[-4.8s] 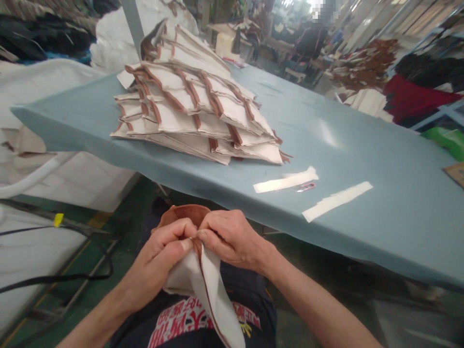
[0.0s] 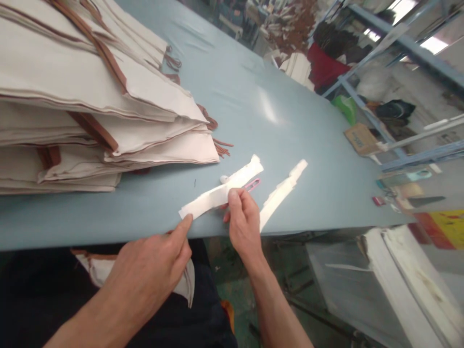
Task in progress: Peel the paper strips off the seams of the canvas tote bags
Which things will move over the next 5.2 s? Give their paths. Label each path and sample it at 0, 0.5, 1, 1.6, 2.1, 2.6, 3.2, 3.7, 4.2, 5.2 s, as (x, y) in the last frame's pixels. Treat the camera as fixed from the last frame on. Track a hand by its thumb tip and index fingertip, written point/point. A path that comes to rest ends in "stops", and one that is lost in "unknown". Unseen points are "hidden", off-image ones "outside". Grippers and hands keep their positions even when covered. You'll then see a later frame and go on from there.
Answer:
cream canvas bag with brown lining: (102, 271) (102, 271) (102, 271) (102, 271) (40, 337) outside outside outside outside outside
white paper strip: (231, 189) (261, 159) (266, 161) (282, 165) hidden hidden hidden outside outside hidden
left hand: (178, 239)/(185, 220) (177, 235)/(186, 218) (172, 239)/(183, 220) (182, 253)/(196, 229) outside/(119, 259) unknown
right hand: (229, 189)/(225, 204) (282, 128)/(276, 132) unknown

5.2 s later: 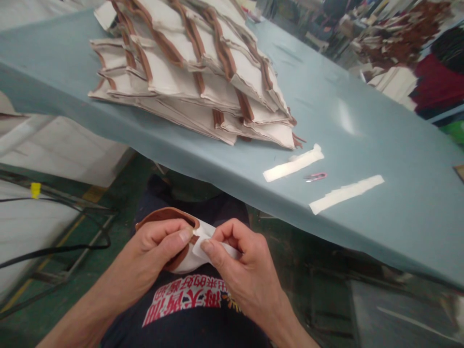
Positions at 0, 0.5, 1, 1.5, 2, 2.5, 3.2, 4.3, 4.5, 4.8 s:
cream canvas bag with brown lining: (186, 249) (186, 245) (188, 241) (188, 229) (184, 224) (184, 232) (182, 231) (181, 234) (185, 235) (191, 241)
white paper strip: (209, 244) (207, 241) (210, 235) (213, 234) (208, 240) (207, 241) (206, 260) (202, 261) (207, 271) (217, 313)
left hand: (193, 229)/(183, 256) (192, 226)/(183, 254) (195, 220)/(186, 250) (202, 234)/(198, 244) (191, 236)/(189, 248) (185, 242)/(189, 246) (190, 242)/(196, 255) (193, 230)/(187, 248) (195, 237)/(187, 258) (185, 271)/(187, 288)
right hand: (199, 240)/(212, 255) (197, 234)/(209, 248) (200, 225)/(208, 238) (202, 225)/(208, 236) (191, 231)/(202, 242) (189, 231)/(203, 243) (182, 233)/(201, 247) (200, 213)/(205, 226) (207, 224)/(201, 212) (152, 305)/(174, 235)

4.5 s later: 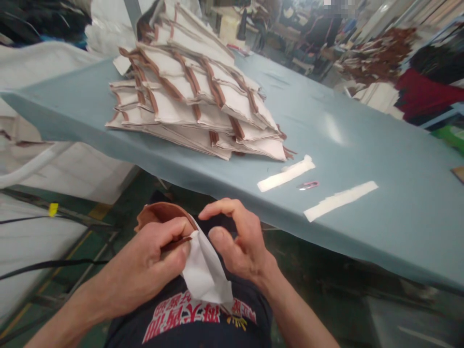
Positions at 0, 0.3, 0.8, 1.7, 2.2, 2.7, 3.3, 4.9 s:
cream canvas bag with brown lining: (185, 244) (192, 248) (201, 241) (201, 260) (205, 244) (207, 242) (212, 244) (210, 250)
white paper strip: (203, 273) (210, 306) (208, 287) (202, 305) (203, 290) (211, 280) (211, 285) (207, 292)
left hand: (192, 242)/(186, 262) (183, 270)/(185, 288) (199, 247)/(198, 260) (187, 261)/(192, 268) (187, 245)/(196, 255) unknown
right hand: (202, 229)/(197, 220) (156, 294)/(174, 239) (175, 267)/(218, 257) (201, 268)/(217, 277) (201, 253)/(216, 256) (211, 245)/(222, 251) (204, 254)/(215, 256) (209, 262)/(215, 264)

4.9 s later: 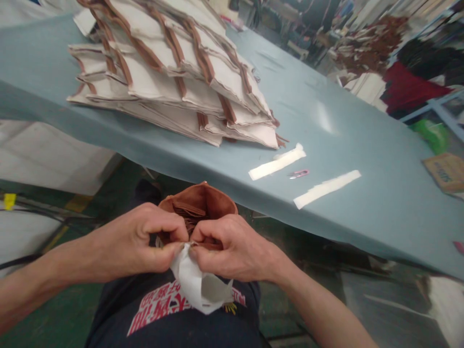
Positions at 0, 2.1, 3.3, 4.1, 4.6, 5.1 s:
cream canvas bag with brown lining: (197, 242) (194, 241) (195, 239) (190, 247) (190, 248) (195, 250)
white paper strip: (193, 285) (192, 281) (192, 281) (188, 287) (190, 289) (188, 294)
left hand: (177, 244)/(167, 260) (177, 241)/(175, 257) (177, 252)/(191, 254) (179, 248)/(183, 260) (177, 248)/(160, 274) unknown
right hand: (196, 254)/(202, 256) (194, 248)/(199, 253) (189, 254)/(201, 253) (194, 255)/(199, 258) (195, 258)/(197, 265) (194, 259)/(195, 267)

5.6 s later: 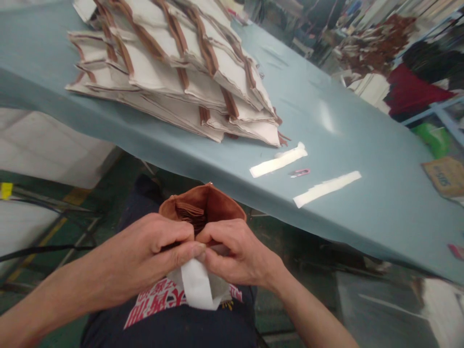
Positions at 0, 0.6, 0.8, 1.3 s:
white paper strip: (197, 288) (188, 275) (185, 280) (190, 286)
left hand: (205, 243)/(168, 266) (198, 225)/(172, 250) (200, 234)/(166, 252) (191, 244)/(177, 270)

